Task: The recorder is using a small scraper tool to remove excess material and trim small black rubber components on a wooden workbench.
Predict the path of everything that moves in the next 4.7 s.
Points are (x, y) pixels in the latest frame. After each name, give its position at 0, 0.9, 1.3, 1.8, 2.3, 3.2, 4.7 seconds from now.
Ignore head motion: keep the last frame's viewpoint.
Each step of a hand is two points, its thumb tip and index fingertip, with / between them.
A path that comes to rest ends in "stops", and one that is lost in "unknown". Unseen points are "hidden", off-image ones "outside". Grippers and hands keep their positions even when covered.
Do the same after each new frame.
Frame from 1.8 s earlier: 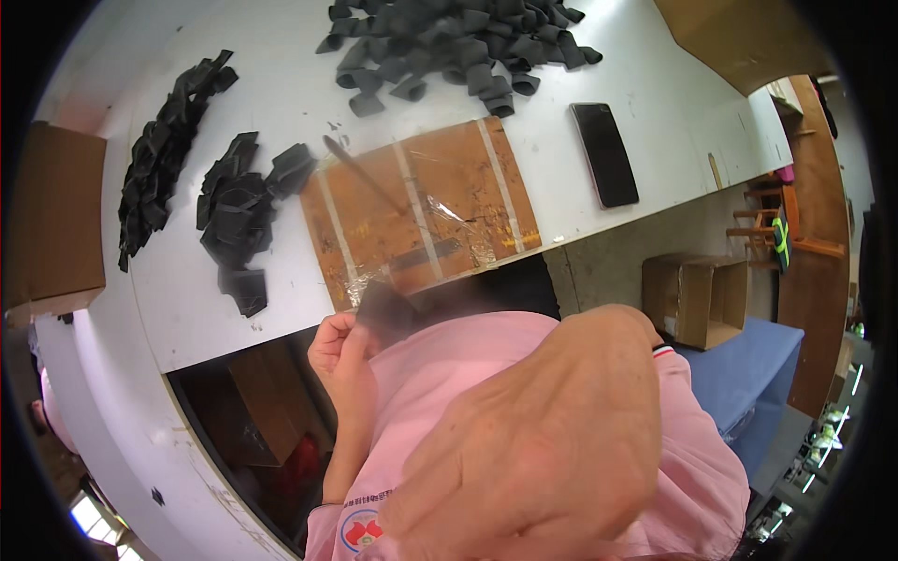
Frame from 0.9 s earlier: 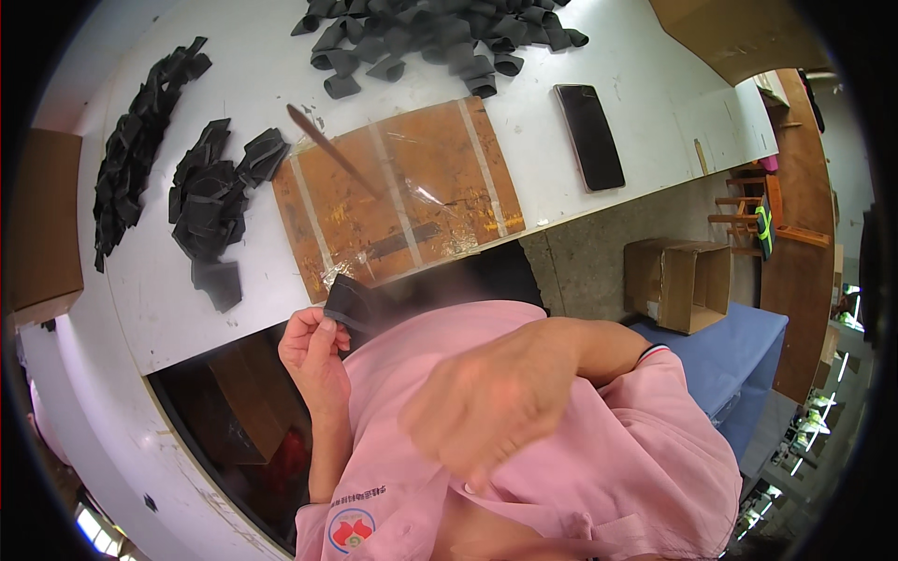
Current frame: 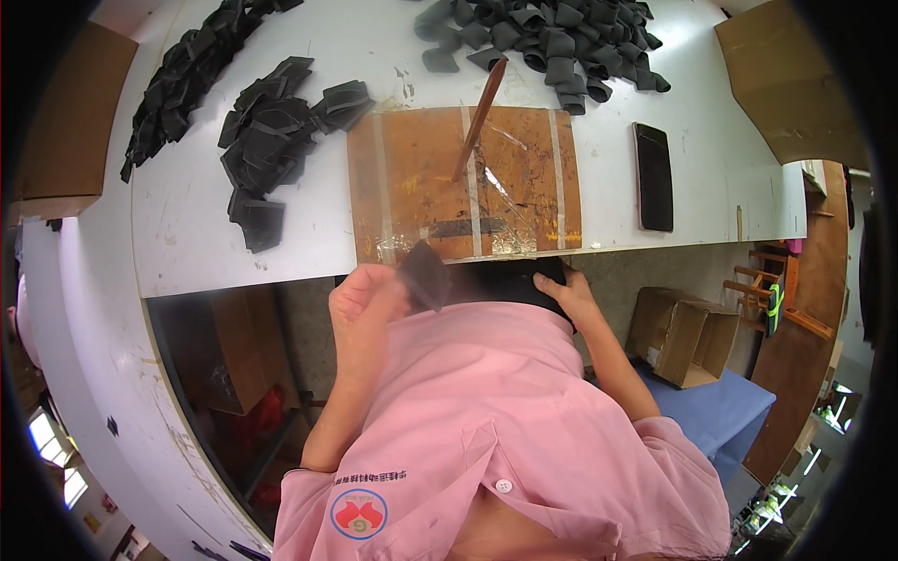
small black fabric sleeve: (427, 267) (471, 242) (466, 223) (473, 223) (473, 129) (463, 112) (460, 117)
right hand: (536, 278)/(550, 266) (516, 314)/(517, 270) (477, 249)/(479, 231) (489, 219)/(490, 223) (508, 77)/(508, 133) (462, 81)/(468, 115) (489, 144)/(499, 120)

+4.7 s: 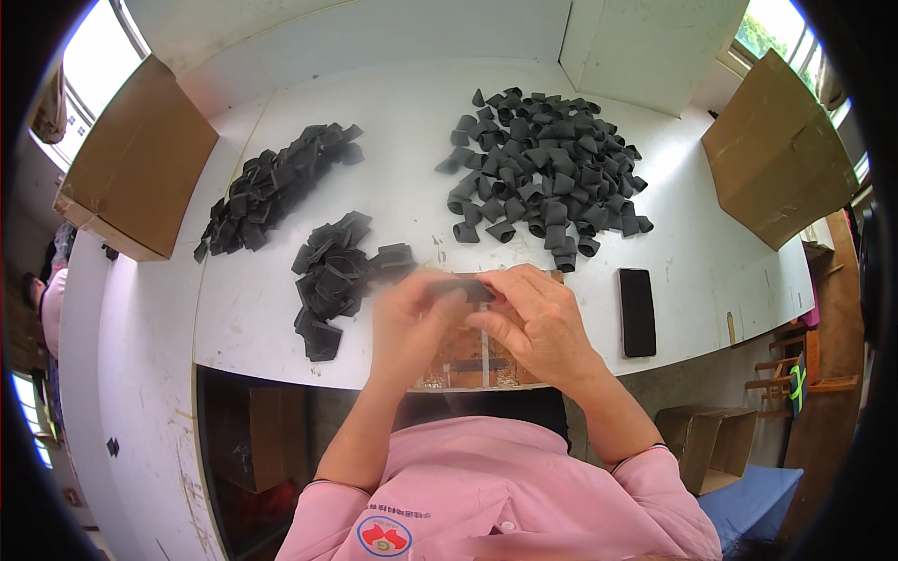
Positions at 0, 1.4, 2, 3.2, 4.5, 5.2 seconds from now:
small black fabric sleeve: (394, 261) (390, 257) (469, 352) (469, 336) (472, 296) (446, 278)
left hand: (461, 297)/(462, 284) (382, 260)/(376, 259) (451, 353)/(451, 332) (460, 338)/(457, 338) (437, 288)/(444, 277) (413, 267)/(421, 264)
right hand: (481, 309)/(487, 295) (472, 358)/(468, 360) (469, 330)/(464, 333) (477, 342)/(480, 333) (478, 263)/(473, 293) (467, 303)/(488, 276)

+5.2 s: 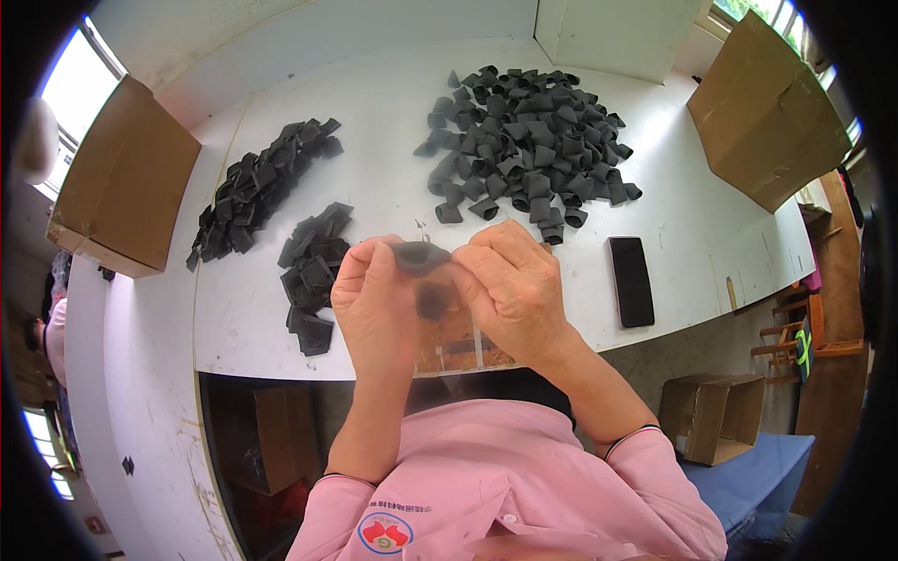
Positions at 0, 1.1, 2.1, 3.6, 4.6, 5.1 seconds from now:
small black fabric sleeve: (418, 257) (446, 269) (437, 271) (446, 268) hidden hidden
small black fabric sleeve: (434, 300) (434, 300) (434, 300) hidden (475, 331) (463, 324)
left hand: (385, 250)/(393, 245) (426, 276)/(417, 273) (436, 274)/(431, 267) (436, 271)/(435, 261) (449, 342)/(450, 324) (459, 338)/(452, 337)
right hand: (445, 281)/(463, 251) (451, 277)/(458, 258) (449, 283)/(449, 266) (450, 277)/(462, 266) (483, 310)/(474, 319) (468, 333)/(479, 321)

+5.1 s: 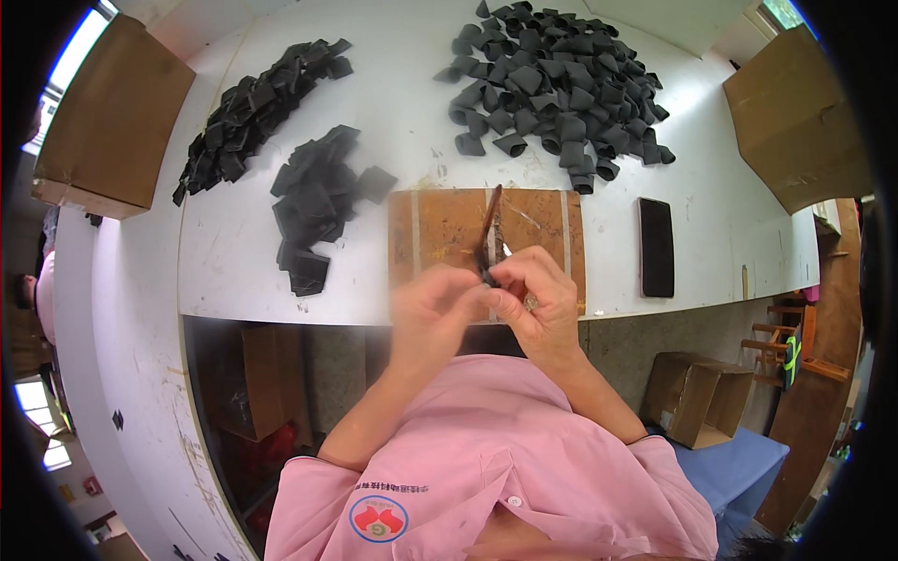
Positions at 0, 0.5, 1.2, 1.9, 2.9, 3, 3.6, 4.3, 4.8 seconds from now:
small black fabric sleeve: (487, 272) (488, 279) (501, 260) (478, 226) (474, 216) (475, 217) (470, 213) hidden hidden
left hand: (482, 289)/(475, 287) (472, 278)/(466, 257) (474, 250)/(476, 238) (445, 213)/(461, 195) (431, 201)/(446, 204) (436, 202)/(449, 207) (480, 214)/(474, 189) (391, 202)/(388, 195) (380, 210)/(383, 204)
right hand: (494, 284)/(507, 271) (502, 269)/(504, 265) (531, 226)/(515, 255) (493, 192)/(493, 221) (495, 219)/(505, 204) (495, 219)/(506, 204) (492, 224)/(503, 212) (546, 194)/(520, 212) (499, 272)/(490, 283)

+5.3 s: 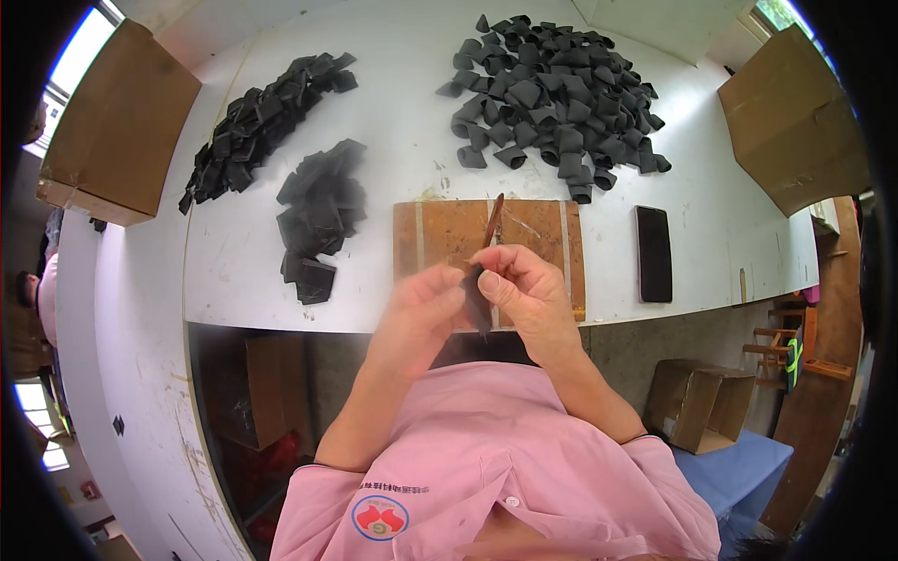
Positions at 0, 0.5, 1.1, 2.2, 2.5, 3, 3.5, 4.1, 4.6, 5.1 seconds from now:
small black fabric sleeve: (477, 296) (515, 296) (490, 278) (489, 269) (482, 228) (478, 219) (474, 227) (490, 200) (512, 196) hidden
left hand: (461, 290)/(469, 285) (486, 292)/(496, 285) (479, 287)/(480, 284) (451, 250)/(457, 208) (456, 219)/(465, 195) (463, 208)/(467, 205) (444, 223)/(453, 216) (483, 216)/(475, 174) (407, 236)/(403, 225) (312, 289)/(301, 276)
right hand: (487, 271)/(481, 268) (520, 261)/(510, 271) (505, 273)/(525, 250) (507, 220)/(506, 249) (494, 199)/(497, 230) (476, 247)/(496, 205) (489, 239)/(505, 229) (512, 213)/(531, 210) (532, 206)/(549, 209) (555, 230)/(538, 235)

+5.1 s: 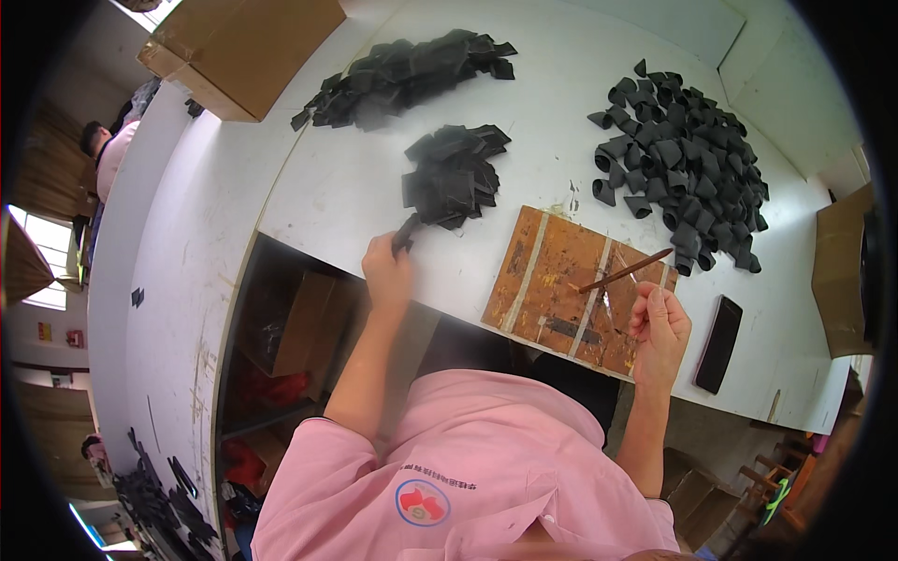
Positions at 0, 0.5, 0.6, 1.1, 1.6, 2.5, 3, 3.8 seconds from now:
small black fabric sleeve: (404, 234) (507, 246) (510, 250) (514, 257) (573, 319) (583, 294) (605, 308) (612, 267)
left hand: (406, 250)/(400, 234) (507, 258)/(495, 225) (498, 255)/(489, 235) (512, 275)/(515, 252) (560, 319)/(572, 300) (565, 296)/(565, 286) (587, 294)/(593, 278) (600, 245)/(606, 223)
right hand: (661, 289)/(644, 287) (625, 315)/(610, 317) (621, 317)/(606, 322) (593, 321)/(580, 325) (586, 309)/(568, 302) (589, 304)/(595, 298) (630, 300)/(621, 322) (635, 243)/(628, 270)

